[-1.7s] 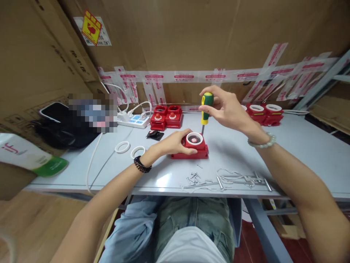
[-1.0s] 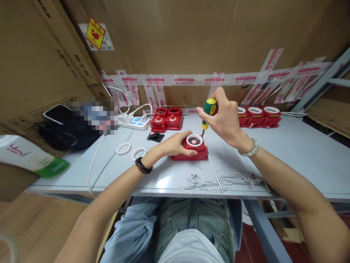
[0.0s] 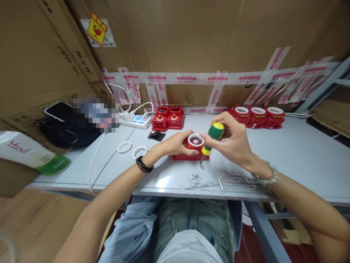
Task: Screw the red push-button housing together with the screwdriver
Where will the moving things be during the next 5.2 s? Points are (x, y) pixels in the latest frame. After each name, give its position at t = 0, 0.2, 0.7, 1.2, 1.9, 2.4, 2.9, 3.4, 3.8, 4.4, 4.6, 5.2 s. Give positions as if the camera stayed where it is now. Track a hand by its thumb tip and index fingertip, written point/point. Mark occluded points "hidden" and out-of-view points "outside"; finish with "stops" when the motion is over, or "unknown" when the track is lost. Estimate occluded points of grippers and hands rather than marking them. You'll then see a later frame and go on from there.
green and yellow screwdriver: (211, 142) (223, 134) (232, 126) (233, 124) (230, 126) (225, 127) (217, 124) (215, 125) (227, 126) (222, 128) (221, 128) (216, 126)
small silver screw: (201, 167) (205, 162) (210, 150) (209, 149) (208, 151) stops
right hand: (200, 136)/(213, 130) (212, 126)/(228, 120) (221, 113)/(240, 111) (225, 110)/(245, 109) (220, 115)/(238, 112) (214, 118)/(230, 113) (207, 113)/(222, 109) (206, 116)/(209, 105) (218, 113)/(224, 107) (216, 114)/(224, 107) (215, 114)/(221, 107) (206, 116)/(210, 107)

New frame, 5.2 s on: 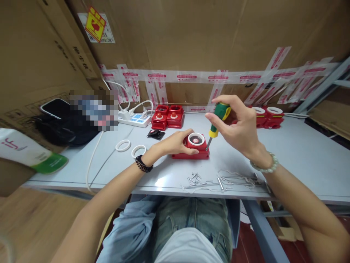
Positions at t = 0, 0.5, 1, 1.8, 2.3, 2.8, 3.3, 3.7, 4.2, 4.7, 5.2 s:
right hand: (207, 115)/(211, 106) (206, 118)/(209, 107) (212, 117)/(213, 107) (208, 119)/(213, 107) (210, 118)/(207, 104) (215, 118)/(209, 102) (216, 118)/(208, 104) (204, 122)/(215, 111) (204, 127)/(212, 109) (214, 133)/(210, 111) (207, 120)/(219, 113)

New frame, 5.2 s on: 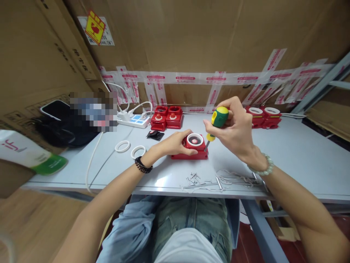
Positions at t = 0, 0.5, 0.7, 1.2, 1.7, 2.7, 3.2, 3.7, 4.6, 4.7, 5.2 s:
green and yellow screwdriver: (214, 129) (219, 140) (207, 145) (206, 145) (224, 131) (206, 112) (203, 115) stops
red push-button housing with white ring: (190, 149) (190, 149) (189, 149) (189, 149) (188, 148) (206, 150) stops
small silver screw: hidden hidden hidden (198, 174) (200, 163) (189, 139) (188, 141) (187, 142) (187, 145) stops
left hand: (197, 154)/(192, 142) (197, 154)/(192, 142) (195, 153)/(190, 143) (195, 153)/(191, 143) (188, 151)/(188, 134) (201, 160)/(196, 143) (202, 160)/(196, 143) (201, 160)/(196, 143) (190, 154)/(186, 148) (190, 155)/(186, 149) (188, 148)/(187, 154)
right hand: (204, 121)/(216, 114) (208, 128)/(220, 121) (197, 139)/(206, 132) (197, 139)/(206, 132) (213, 123)/(229, 114) (200, 102)/(210, 98) (196, 107)/(207, 102) (195, 110)/(204, 104) stops

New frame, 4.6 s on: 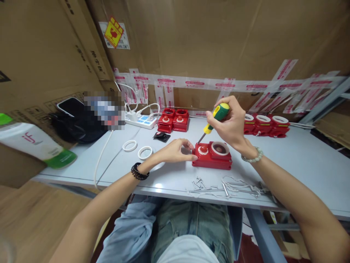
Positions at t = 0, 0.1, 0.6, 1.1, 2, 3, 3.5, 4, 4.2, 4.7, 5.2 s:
green and yellow screwdriver: (213, 123) (213, 123) (214, 123) (214, 123) (218, 121) (230, 122) (224, 143) (225, 141) stops
left hand: (197, 158)/(193, 151) (198, 158)/(193, 152) (196, 152)/(195, 157) (207, 162)/(203, 140) (194, 156)/(193, 151) (198, 157)/(196, 157) (193, 165)/(195, 163) (199, 149)/(204, 140) (199, 147)/(203, 137) (204, 146)/(205, 137) (201, 151)/(204, 149)
right hand: (208, 114)/(217, 110) (208, 114)/(217, 110) (207, 115)/(217, 110) (208, 114)/(217, 110) (211, 111)/(221, 108) (225, 110)/(232, 104) (214, 162)/(210, 139) (218, 161)/(210, 139) (218, 159)/(210, 137) (219, 160)/(208, 137) (222, 161)/(209, 140)

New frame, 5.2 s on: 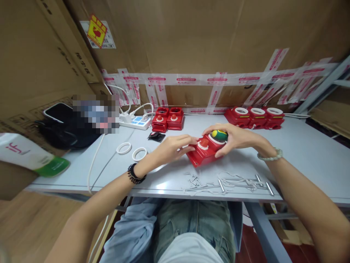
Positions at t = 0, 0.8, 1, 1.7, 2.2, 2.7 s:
green and yellow screwdriver: (219, 136) (214, 139) (211, 140) (236, 123) (209, 146) (209, 148)
left hand: (194, 149)/(197, 146) (193, 152)/(191, 156) (193, 154)/(192, 154) (201, 162)/(196, 142) (196, 160)/(195, 142) (196, 160)/(195, 143)
right hand: (216, 158)/(203, 137) (206, 154)/(202, 138) (200, 153)/(200, 140) (215, 122)/(216, 124) (200, 138)/(207, 144) (201, 140)/(205, 147)

